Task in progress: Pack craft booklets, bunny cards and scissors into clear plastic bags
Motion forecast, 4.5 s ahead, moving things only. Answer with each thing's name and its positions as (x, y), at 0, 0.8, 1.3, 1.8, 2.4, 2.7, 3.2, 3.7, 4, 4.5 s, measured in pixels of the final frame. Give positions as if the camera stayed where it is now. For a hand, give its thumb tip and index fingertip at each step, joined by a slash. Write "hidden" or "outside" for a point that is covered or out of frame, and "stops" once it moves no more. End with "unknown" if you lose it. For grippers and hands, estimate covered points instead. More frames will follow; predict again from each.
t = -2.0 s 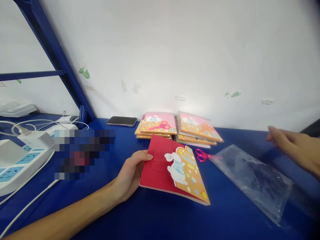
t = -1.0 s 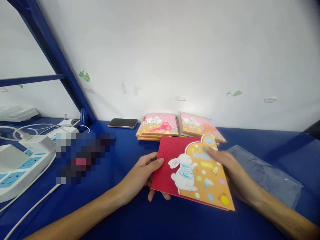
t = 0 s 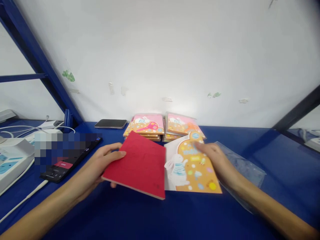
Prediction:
red craft paper booklet: (139, 163) (121, 162) (129, 165) (124, 162) stops
orange bunny cover card: (193, 167) (179, 176) stops
pink scissors: hidden (188, 148) (194, 149) (205, 149) stops
pink craft paper booklet: (183, 124) (183, 124) (183, 124) (183, 124) (200, 121) (195, 123) (188, 164) (184, 164) (183, 161) (171, 154)
orange bunny cover card: (186, 126) (186, 126) (186, 126) (186, 126) (203, 124) (203, 129) (199, 169) (196, 168) (194, 166) (180, 159)
orange scissors: (190, 125) (190, 125) (190, 125) (190, 125) (209, 117) (211, 117) (196, 144) (193, 144) (190, 144) (179, 139)
clear plastic bag: (185, 125) (185, 125) (185, 125) (185, 125) (201, 122) (198, 125) (192, 166) (188, 166) (187, 163) (193, 159)
left hand: (132, 153)/(131, 155) (113, 158)/(111, 157) (120, 154)/(118, 156) (132, 135)/(128, 138) (170, 195)/(179, 175) (164, 164)/(166, 151) (163, 156)/(159, 142) (157, 150)/(159, 157) (164, 156)/(158, 159) (153, 147)/(146, 152)
right hand: (193, 140)/(195, 161) (192, 148)/(193, 154) (198, 148)/(200, 155) (201, 128)/(202, 144) (221, 119)/(219, 123) (225, 116)/(224, 125) (203, 129)/(194, 137) (201, 130)/(188, 135) (202, 131)/(187, 140) (192, 136)/(192, 143)

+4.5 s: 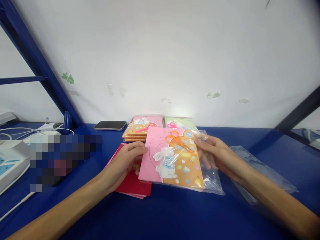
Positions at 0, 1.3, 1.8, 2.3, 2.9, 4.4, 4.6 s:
pink craft paper booklet: (170, 157) (169, 151) (173, 164) (171, 156) (167, 142) stops
orange bunny cover card: (180, 161) (179, 156) (185, 170) (183, 162) (178, 144) (220, 119) (205, 122)
orange scissors: (178, 141) (174, 139) (182, 150) (188, 141) (207, 152) (205, 156) (205, 156)
clear plastic bag: (193, 162) (230, 138) (237, 140) stops
left hand: (152, 149)/(144, 154) (153, 150)/(151, 146) (157, 159)/(152, 156) (154, 153)/(152, 152) (150, 145)/(148, 141) (147, 148)/(150, 139) (147, 147)/(150, 137)
right hand: (192, 138)/(192, 145) (242, 127)/(252, 129) (187, 150)/(204, 160) (196, 146)/(205, 157) (203, 145)/(226, 157) (237, 114)/(241, 125) (221, 118)/(217, 130)

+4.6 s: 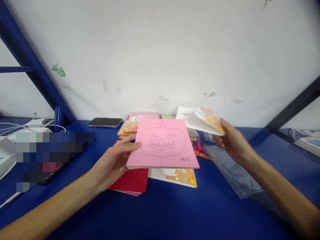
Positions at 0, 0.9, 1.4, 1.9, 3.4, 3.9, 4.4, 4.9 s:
pink craft paper booklet: (162, 143) hidden hidden (186, 217) stops
orange bunny cover card: (201, 120) (187, 128) stops
right hand: (217, 117)/(212, 128) (207, 126)/(214, 145) (205, 129)/(210, 148) (209, 126)/(217, 145) (212, 126)/(213, 143) (209, 127)/(211, 144) (207, 129)/(209, 146) (206, 132)/(208, 147)

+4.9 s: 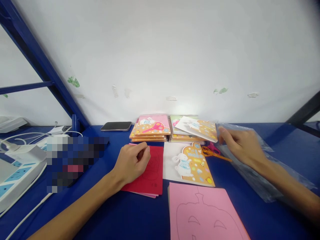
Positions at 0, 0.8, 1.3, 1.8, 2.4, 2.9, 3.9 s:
right hand: (219, 130)/(223, 146) (219, 131)/(223, 148) (221, 137)/(236, 154) (218, 140)/(231, 156) (215, 145)/(225, 161) (218, 145)/(230, 163) (215, 146)/(227, 162)

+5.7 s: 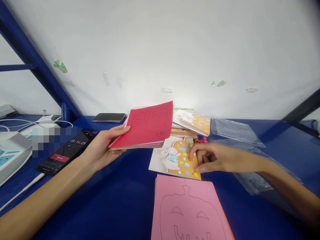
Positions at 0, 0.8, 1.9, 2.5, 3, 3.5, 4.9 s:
red craft paper booklet: (145, 126) (150, 137) (153, 139) (153, 139) (146, 133) (148, 138) (163, 147)
orange bunny cover card: (175, 157) (177, 163) (178, 159) (207, 143) (203, 130) (187, 141) (178, 153)
left hand: (132, 130)/(132, 130) (136, 137)/(142, 134) (137, 139)/(143, 132) (137, 139)/(143, 132) (136, 135)/(140, 126) (140, 136)/(141, 125) (149, 153)/(151, 137)
right hand: (198, 172)/(193, 162) (196, 176)/(182, 152) (187, 156)/(178, 149) (219, 126)/(212, 132) (220, 120)/(217, 114) (201, 136)/(197, 128) (182, 155)/(193, 167)

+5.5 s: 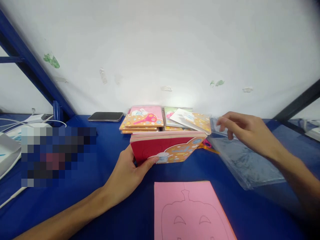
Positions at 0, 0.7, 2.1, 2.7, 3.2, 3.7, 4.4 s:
red craft paper booklet: (166, 148) (166, 147) (159, 147) (164, 155) (165, 162) (166, 171) (170, 184)
orange bunny cover card: (179, 152) (178, 151) (170, 149) (175, 158) (176, 170) (176, 181) (182, 195)
clear plastic bag: (250, 163) (253, 169) (237, 195) (230, 201) (236, 202) (245, 203) (240, 208)
left hand: (159, 154)/(156, 143) (159, 155)/(155, 144) (155, 153)/(152, 137) (162, 160)/(159, 143) (162, 163)/(161, 145) (164, 167)/(164, 143) (169, 175)/(172, 154)
right hand: (221, 121)/(219, 129) (226, 135)/(231, 138) (208, 144)/(219, 153) (200, 153)/(196, 154) (199, 145)/(200, 156) (199, 141)/(200, 160) (193, 151)/(199, 169)

